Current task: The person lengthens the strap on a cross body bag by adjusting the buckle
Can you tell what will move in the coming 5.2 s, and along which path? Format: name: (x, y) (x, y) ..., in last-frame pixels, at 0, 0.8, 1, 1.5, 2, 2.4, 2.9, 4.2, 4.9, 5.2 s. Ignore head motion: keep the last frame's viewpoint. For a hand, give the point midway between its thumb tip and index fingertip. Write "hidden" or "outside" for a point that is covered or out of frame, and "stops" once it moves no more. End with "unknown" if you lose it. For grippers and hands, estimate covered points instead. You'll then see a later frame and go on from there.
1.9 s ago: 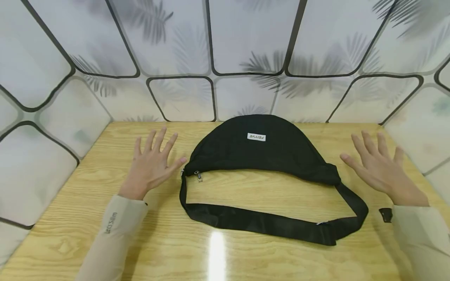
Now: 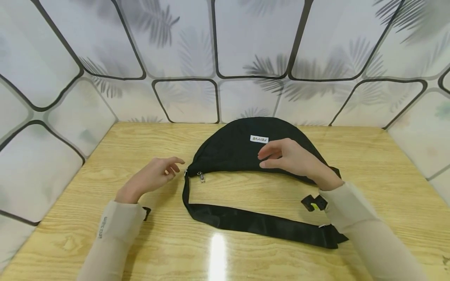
left hand: (178, 169) (183, 167) (184, 166) (186, 166) (187, 167) (190, 168) (193, 168) (198, 171) (196, 166) (197, 166)
right hand: (258, 160) (231, 170) (226, 173) (212, 180) (200, 187) (193, 190) (190, 188) (215, 171) (206, 167) (207, 167)

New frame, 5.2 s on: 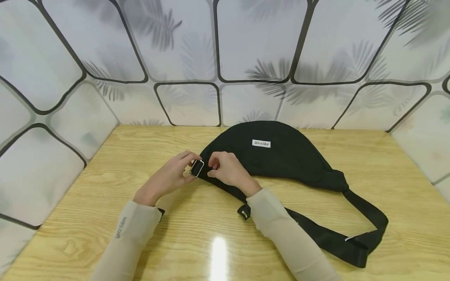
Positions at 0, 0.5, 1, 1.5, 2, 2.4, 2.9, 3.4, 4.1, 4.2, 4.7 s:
right hand: (209, 171) (210, 174) (208, 169) (214, 174) (210, 172) (216, 172) (215, 170) (212, 167) (215, 173) (215, 173) (219, 170)

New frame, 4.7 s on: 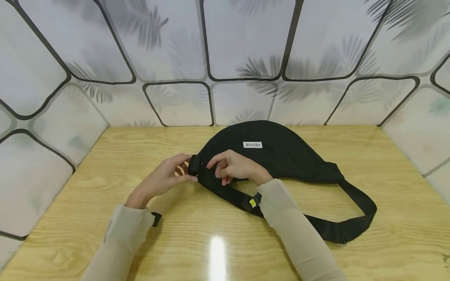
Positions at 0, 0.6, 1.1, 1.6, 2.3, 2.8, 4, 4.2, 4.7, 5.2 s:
right hand: (212, 171) (205, 166) (207, 166) (206, 166) (194, 172) (197, 169) (223, 174) (226, 174) (234, 173) (242, 173)

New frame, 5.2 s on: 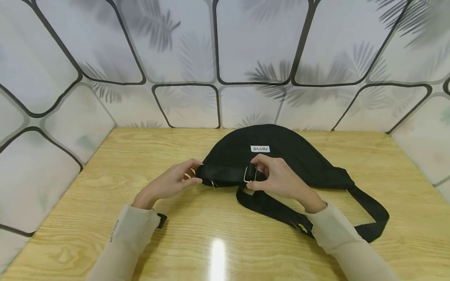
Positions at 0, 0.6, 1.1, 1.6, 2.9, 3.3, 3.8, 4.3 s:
left hand: (204, 174) (203, 172) (203, 173) (203, 172) (239, 173) (259, 173) stops
right hand: (249, 176) (259, 178) (261, 178) (260, 176) (255, 174) (256, 168) (260, 172) (263, 169)

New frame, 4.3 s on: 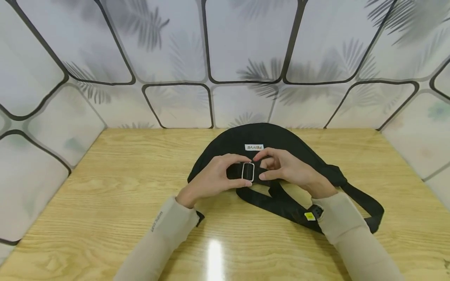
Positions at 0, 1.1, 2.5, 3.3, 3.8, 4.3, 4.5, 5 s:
left hand: (251, 172) (251, 169) (253, 172) (245, 162) (251, 174) (240, 163) (244, 169) (249, 174)

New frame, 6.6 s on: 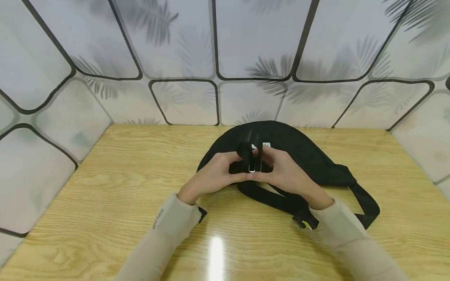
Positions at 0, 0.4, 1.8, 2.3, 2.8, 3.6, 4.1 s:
left hand: (254, 167) (251, 169) (249, 170) (246, 169) (243, 170) (239, 170) (234, 169)
right hand: (249, 165) (252, 166) (265, 168) (274, 169) (282, 172) (294, 174) (300, 174)

